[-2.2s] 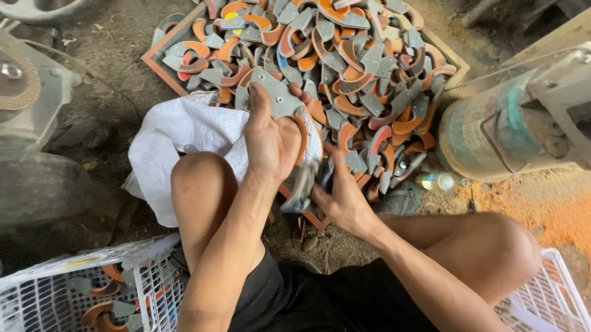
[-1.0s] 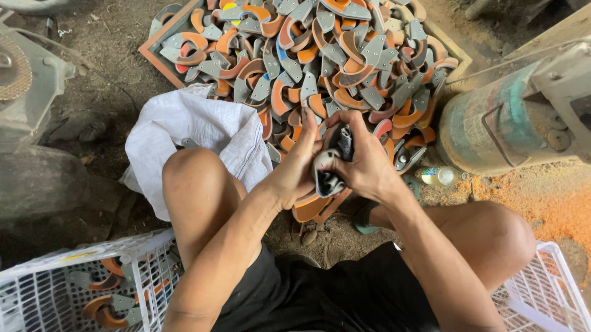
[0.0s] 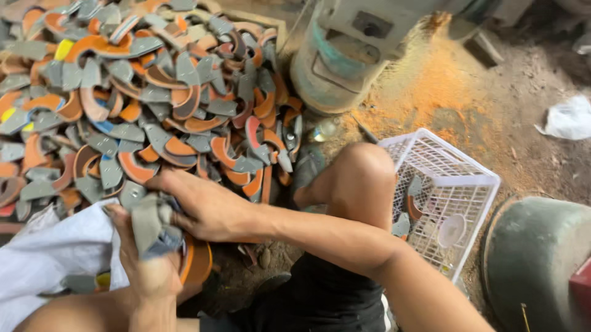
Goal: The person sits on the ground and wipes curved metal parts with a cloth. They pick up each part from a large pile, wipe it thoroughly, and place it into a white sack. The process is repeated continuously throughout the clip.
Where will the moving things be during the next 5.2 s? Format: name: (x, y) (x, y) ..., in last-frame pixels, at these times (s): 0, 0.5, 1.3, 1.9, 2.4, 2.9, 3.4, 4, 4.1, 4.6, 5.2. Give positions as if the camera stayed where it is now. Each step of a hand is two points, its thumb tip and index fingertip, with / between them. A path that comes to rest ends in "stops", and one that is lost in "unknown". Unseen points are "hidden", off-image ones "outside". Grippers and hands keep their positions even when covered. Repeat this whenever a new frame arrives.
grey and blue wiping cloth: (155, 226) (162, 181) (185, 146) (176, 105) (165, 143) (144, 119) (181, 75) (143, 224) (144, 212) (161, 134) (171, 89)
curved grey metal part with orange-brown handle: (185, 244) (111, 177) (105, 181) (157, 219) outside (32, 282) stops
curved grey metal part with orange handle: hidden (228, 206) (228, 206) (228, 206) (228, 206) (228, 206) (223, 199) (144, 164) (158, 163) (163, 194) (147, 194)
left hand: (110, 209)/(143, 186) (39, 199)/(100, 160) (39, 201)/(80, 173) (69, 239)/(127, 200) outside (175, 188)/(170, 183) (227, 205)/(214, 206) (124, 174)/(159, 168) (141, 177)/(169, 169) (149, 175)/(169, 182) (122, 185)/(148, 186)
right hand: (175, 213)/(157, 180) (171, 178)/(153, 149) (183, 145)/(156, 146) (156, 101)/(152, 104) (152, 132)/(148, 137) (164, 136)/(143, 95) (187, 88)/(186, 76) (140, 226)/(152, 199) (121, 196)/(135, 170) (167, 116)/(170, 115) (157, 87)/(145, 78)

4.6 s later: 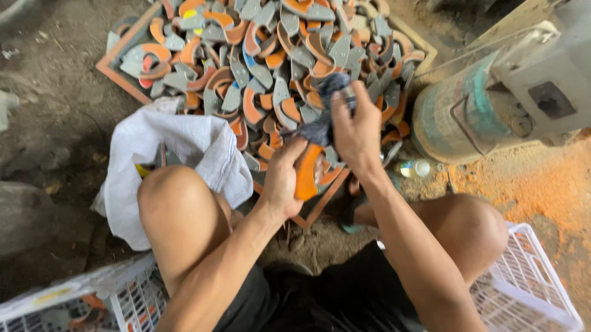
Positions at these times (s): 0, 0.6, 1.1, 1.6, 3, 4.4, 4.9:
grey and blue wiping cloth: (328, 111) (392, 87) (330, 134) (292, 175) (295, 178) (289, 190) (314, 164)
curved grey metal part with orange handle: (312, 159) (314, 153) (307, 171) (303, 127) (308, 117) (265, 113) (257, 123)
left hand: (306, 137)/(314, 152) (293, 134)/(308, 146) (303, 139)/(314, 145) (288, 124)/(303, 131) (279, 126)/(290, 124) (233, 109)/(267, 115) (227, 113)/(263, 108)
right hand: (344, 100)/(344, 100) (387, 80)/(376, 67) (325, 139)/(338, 131) (306, 179)/(305, 164) (319, 182)/(312, 166) (303, 199)/(295, 184) (335, 153)/(326, 137)

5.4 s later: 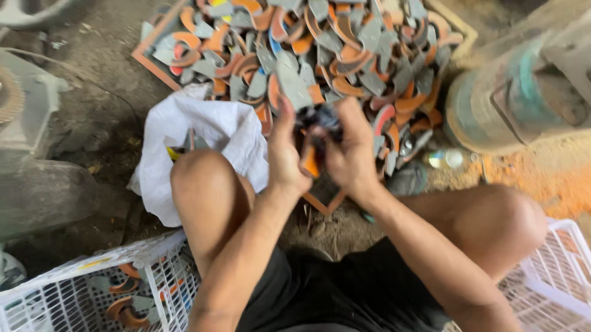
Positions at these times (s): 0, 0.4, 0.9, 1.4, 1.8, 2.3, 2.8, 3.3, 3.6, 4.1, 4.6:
grey and blue wiping cloth: (319, 124) (318, 152) (316, 153) (339, 143) (339, 137) (336, 132) (341, 146) (336, 139) (392, 113) (357, 142) (387, 121)
curved grey metal part with orange handle: (298, 106) (302, 114) (306, 110) (310, 116) (300, 106) (301, 108) (311, 121) (309, 114) (317, 136) (320, 181) (338, 170)
left hand: (277, 107)/(309, 109) (278, 112)/(298, 102) (277, 109)/(309, 113) (287, 113)/(305, 106) (281, 112)/(299, 103) (278, 111)/(300, 99) (292, 120)/(319, 108) (287, 124)/(311, 108) (285, 118)/(324, 124) (321, 141)/(343, 155) (319, 141)/(351, 158)
right hand: (323, 142)/(328, 125) (328, 162)/(315, 138) (334, 160)/(322, 141) (331, 151)/(346, 121) (321, 148)/(340, 128) (316, 152)/(330, 122) (340, 137)/(327, 144) (323, 160)/(325, 147) (387, 109)/(366, 108) (338, 176)/(338, 119) (398, 81)/(370, 97)

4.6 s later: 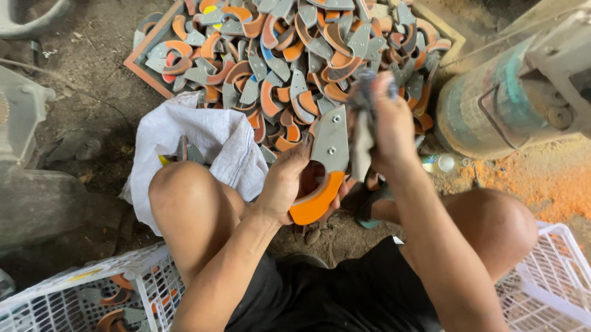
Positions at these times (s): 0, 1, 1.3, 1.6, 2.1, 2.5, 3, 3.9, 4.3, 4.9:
grey and blue wiping cloth: (369, 115) (383, 121) (332, 124) (355, 107) (331, 127) (322, 101) (514, 89) (553, 143) (348, 156) (382, 97)
curved grey metal part with orange handle: (326, 168) (303, 150) (308, 168) (250, 171) (131, 186) (211, 149) stops
curved grey metal part with orange handle: (342, 135) (342, 135) (342, 135) (342, 135) (342, 135) (342, 135) (342, 135) (329, 145) (347, 140) (333, 165)
left hand: (302, 140)/(336, 156) (287, 123)/(317, 135) (311, 136)/(327, 143) (285, 142)/(296, 144) (173, 150)/(174, 137) (259, 141)/(257, 135) (374, 152)/(371, 142) (341, 138)/(347, 131) (337, 119)/(357, 133) (333, 127)/(357, 140)
right hand: (378, 74)/(351, 92) (412, 80)/(368, 89) (315, 135)/(319, 120) (356, 83)/(353, 93) (321, 122)/(334, 124) (322, 115)/(330, 71) (525, 77)/(516, 60) (573, 129)/(569, 128) (351, 163)/(351, 139) (390, 80)/(378, 102)

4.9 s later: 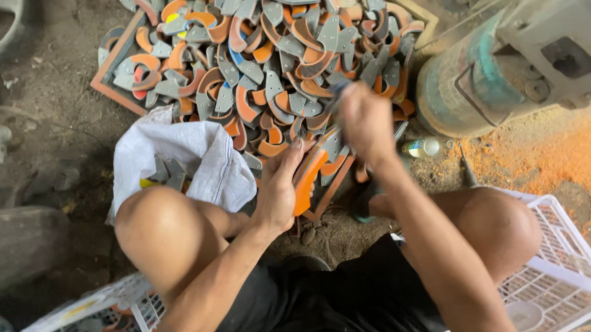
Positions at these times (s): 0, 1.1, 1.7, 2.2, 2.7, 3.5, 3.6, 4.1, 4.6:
grey and blue wiping cloth: (340, 101) (337, 97) (333, 122) (363, 110) (340, 128) (340, 131) (337, 131) (358, 115) (280, 175)
curved grey metal part with orange handle: (313, 166) (310, 156) (308, 173) (308, 153) (299, 155) (301, 158) (300, 156) (297, 152) (291, 116)
left hand: (293, 139)/(321, 146) (296, 148)/(309, 146) (293, 147)/(307, 145) (280, 145)/(295, 152) (288, 152)/(300, 144) (292, 155)/(302, 146) (291, 156)/(302, 149) (266, 142)/(295, 136) (265, 125)/(273, 126)
right hand: (344, 85)/(338, 106) (311, 128)/(325, 89) (322, 95)/(323, 98) (380, 94)/(348, 70) (321, 139)/(324, 100) (333, 133)/(327, 114) (328, 136)/(328, 115) (368, 117)/(341, 95) (274, 158)/(285, 132)

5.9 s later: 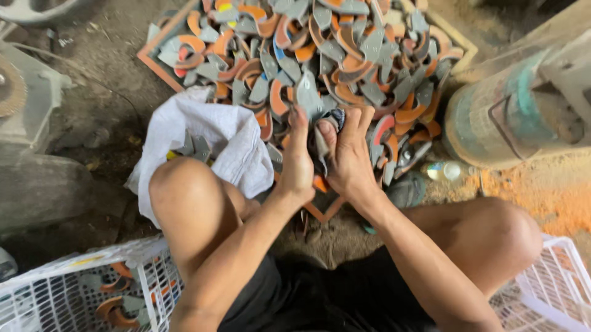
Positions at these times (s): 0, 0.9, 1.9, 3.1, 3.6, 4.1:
grey and blue wiping cloth: (327, 136) (351, 127) (366, 126) (430, 87) (380, 125) (326, 166)
curved grey metal part with orange handle: (310, 111) (334, 184) (441, 210) hidden hidden hidden
curved grey metal part with orange handle: hidden hidden hidden hidden (367, 170) (365, 119)
left hand: (288, 115)/(319, 119) (319, 131)/(356, 156) (443, 199)/(458, 189) (345, 183)/(352, 175) (374, 169)/(372, 166) (328, 123)/(346, 118)
right hand: (319, 135)/(335, 119) (352, 110)/(355, 92) (409, 113)/(401, 116) (432, 100)/(433, 90) (435, 102)/(454, 83) (349, 157)/(362, 140)

